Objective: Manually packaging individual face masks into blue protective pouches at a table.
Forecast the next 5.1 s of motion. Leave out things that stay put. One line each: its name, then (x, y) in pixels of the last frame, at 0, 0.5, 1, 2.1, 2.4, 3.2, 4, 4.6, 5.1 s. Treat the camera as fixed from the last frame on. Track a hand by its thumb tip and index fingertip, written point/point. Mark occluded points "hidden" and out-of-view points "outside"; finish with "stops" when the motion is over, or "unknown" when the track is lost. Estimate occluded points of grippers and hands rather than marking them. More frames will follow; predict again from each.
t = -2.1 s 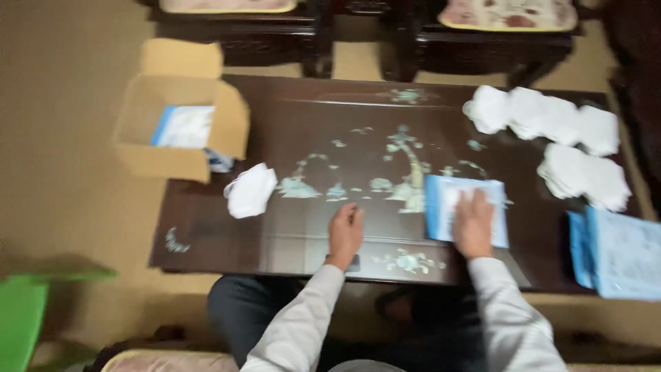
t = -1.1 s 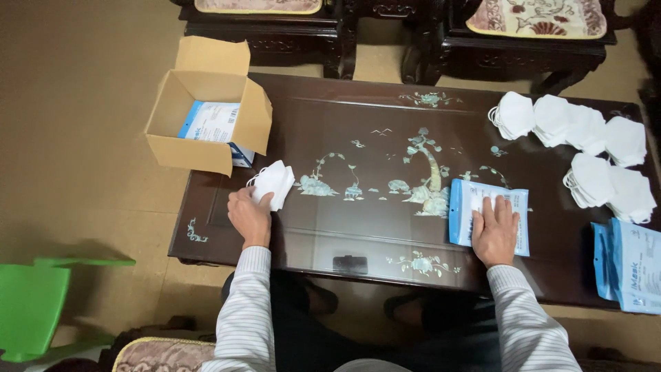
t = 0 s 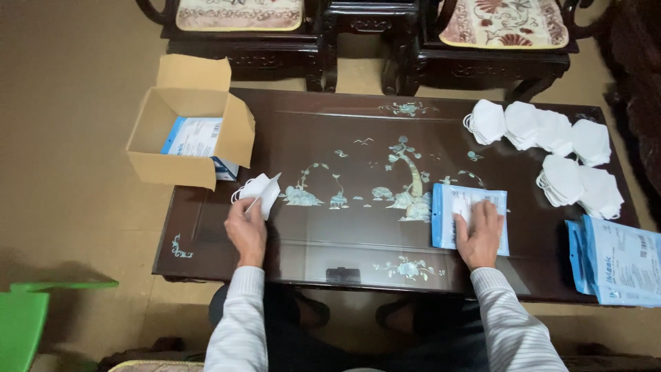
blue and white mask pouch: (470, 219) (470, 218) (470, 218) (470, 216) (472, 216) (395, 220) stops
white folded face mask: (261, 194) (366, 210) (369, 201) (365, 216) (370, 219) (357, 217) hidden hidden hidden
left hand: (259, 200)/(254, 201) (358, 200)/(356, 206) (369, 211)/(366, 214) (370, 209)/(362, 208) (373, 212)/(366, 210) (362, 208)/(363, 215) (385, 224)/(378, 224) (386, 213)/(374, 212) (381, 221)/(365, 216)
right hand: (456, 214)/(475, 200) (375, 209)/(377, 213) (374, 213)/(375, 216) (439, 209)/(452, 200) (441, 216)/(451, 213) (372, 230)/(376, 226) (392, 222)/(400, 199) (386, 224)/(392, 201) (383, 224)/(390, 204)

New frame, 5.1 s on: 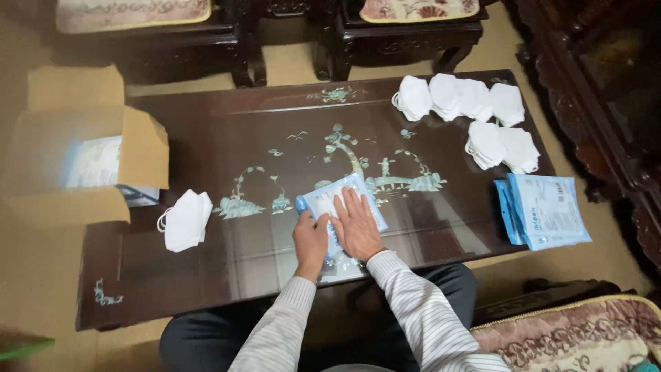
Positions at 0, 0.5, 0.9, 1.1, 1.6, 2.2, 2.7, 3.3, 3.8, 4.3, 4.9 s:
blue and white mask pouch: (342, 212) (397, 196) (412, 191) (413, 192) (411, 191) (411, 193) (411, 193) (411, 193) (411, 193) (414, 189) (337, 209)
white folded face mask: (187, 221) (187, 221) (187, 221) (188, 215) (187, 215) (308, 208) (310, 201) (310, 227) (308, 215) stops
left hand: (328, 216)/(313, 214) (293, 216)/(292, 212) (226, 212)/(218, 208) (194, 230)/(168, 230) (195, 230)/(179, 233) (298, 203)/(297, 203) (310, 215)/(310, 216) (295, 213)/(299, 207) (306, 210)/(304, 208) (307, 210)/(306, 208) (313, 215)/(310, 214)
right hand: (331, 219)/(334, 197) (389, 198)/(393, 181) (402, 191)/(409, 173) (401, 191)/(408, 174) (398, 193)/(408, 177) (314, 210)/(315, 213) (315, 213)/(315, 217) (319, 217)/(322, 210) (363, 193)/(366, 186) (388, 195)/(394, 193) (322, 221)/(326, 219)

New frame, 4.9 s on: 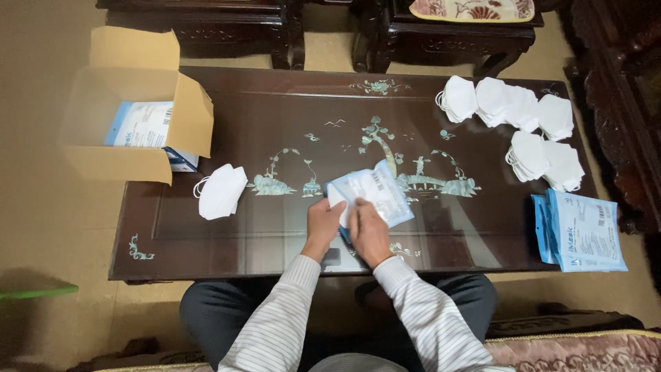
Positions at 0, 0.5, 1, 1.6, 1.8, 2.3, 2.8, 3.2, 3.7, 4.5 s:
blue and white mask pouch: (370, 200) (362, 201) (362, 201) (362, 202) (362, 203) (406, 198) (443, 195) stops
white folded face mask: (221, 192) (221, 192) (221, 192) (221, 192) (221, 192) (221, 192) (221, 192) (225, 187) (237, 177) (342, 191)
left hand: (342, 204)/(338, 203) (360, 190)/(345, 192) (358, 199)/(351, 198) (357, 195)/(343, 197) (348, 202)/(341, 202) (314, 201)/(310, 198) (285, 197)/(286, 193) (223, 201)/(199, 194) (232, 189)/(228, 189) (330, 196)/(331, 197)
right hand: (352, 211)/(356, 209) (361, 206)/(370, 183) (360, 208)/(366, 183) (356, 209)/(363, 186) (355, 209)/(362, 186) (396, 200)/(408, 180) (436, 198)/(445, 184) (437, 198)/(447, 180) (434, 197)/(446, 181) (391, 194)/(400, 177)

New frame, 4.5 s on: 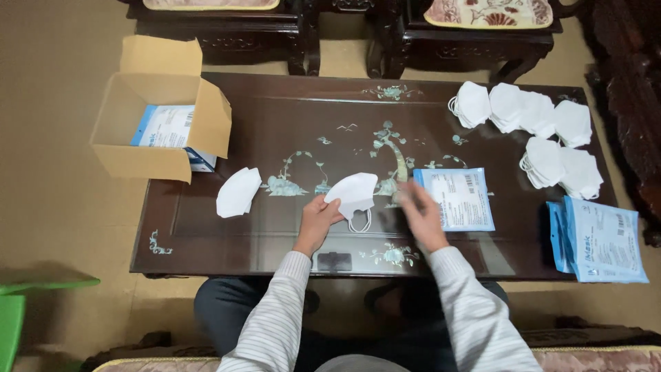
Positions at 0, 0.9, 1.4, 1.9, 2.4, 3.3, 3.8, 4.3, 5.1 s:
blue and white mask pouch: (453, 199) (453, 199) (453, 199) (453, 199) (456, 199) (377, 208) stops
white folded face mask: (351, 193) (352, 195) (349, 212) (348, 204) (349, 206) (345, 211) hidden hidden hidden
left hand: (339, 198)/(340, 200) (347, 202)/(345, 201) (336, 197)/(338, 193) (347, 196)/(343, 195) (343, 199)/(344, 197) (341, 192)/(346, 199) (379, 202)/(366, 201) (366, 206)/(360, 203) (338, 206)/(334, 204)
right hand: (399, 198)/(409, 181) (359, 201)/(363, 210) (360, 207)/(361, 200) (409, 192)/(413, 185) (431, 203)/(436, 201) (375, 205)/(383, 189) (375, 211)/(385, 187) (372, 213)/(381, 188) (368, 212)/(379, 190)

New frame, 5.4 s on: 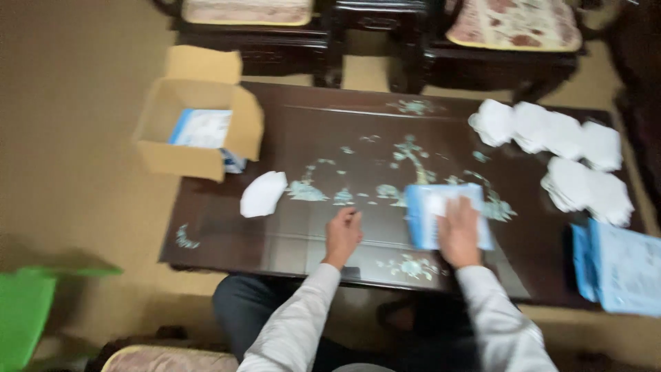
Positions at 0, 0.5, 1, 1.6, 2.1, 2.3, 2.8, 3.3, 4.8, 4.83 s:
blue and white mask pouch: (448, 217) (468, 218) (468, 216) (469, 218) (469, 218) (469, 218) (469, 218) (469, 218) (400, 217) (397, 218)
white folded face mask: (262, 194) (264, 191) (264, 190) (366, 201) (367, 202) (366, 197) (366, 200) (364, 212) stops
left hand: (359, 215)/(355, 212) (262, 202)/(243, 192) (264, 202)/(251, 201) (353, 203)/(352, 202) (354, 202)/(357, 206) (361, 209)/(361, 211) (363, 212)/(362, 210) (335, 190)/(359, 193) (370, 216)/(367, 215) (369, 214)/(366, 213)
right hand: (440, 218)/(450, 200) (461, 217)/(469, 202) (459, 215)/(469, 200) (456, 217)/(473, 200) (374, 208)/(376, 212) (371, 206)/(372, 211) (373, 212)/(373, 213) (377, 210)/(382, 205) (379, 225)/(383, 224) (376, 226)/(381, 223)

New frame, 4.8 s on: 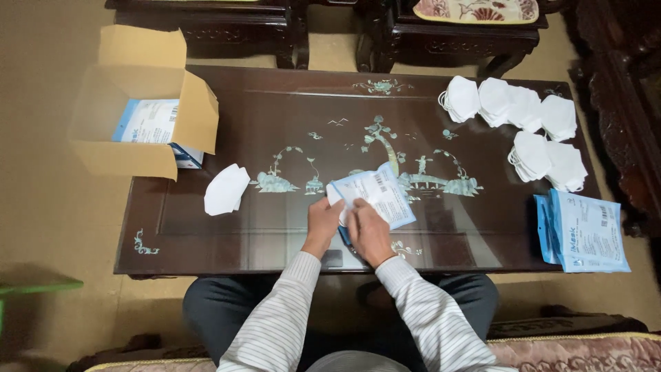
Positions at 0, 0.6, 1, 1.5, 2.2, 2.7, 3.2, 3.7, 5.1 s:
blue and white mask pouch: (372, 203) (370, 203) (370, 202) (370, 202) (370, 203) (391, 199) (432, 191) stops
white folded face mask: (225, 189) (225, 189) (225, 189) (225, 189) (225, 189) (225, 189) (225, 189) (228, 184) (346, 190)
left hand: (343, 200)/(340, 200) (369, 197)/(356, 195) (364, 201)/(358, 203) (365, 197)/(358, 199) (363, 197)/(352, 199) (321, 198)/(319, 196) (322, 200)/(322, 197) (235, 199)/(210, 194) (336, 191)/(335, 193)
right hand: (351, 212)/(356, 209) (368, 205)/(377, 183) (367, 206)/(377, 183) (364, 207)/(373, 184) (362, 208)/(369, 184) (378, 203)/(388, 182) (424, 193)/(433, 175) (423, 192)/(432, 175) (347, 193)/(357, 204)

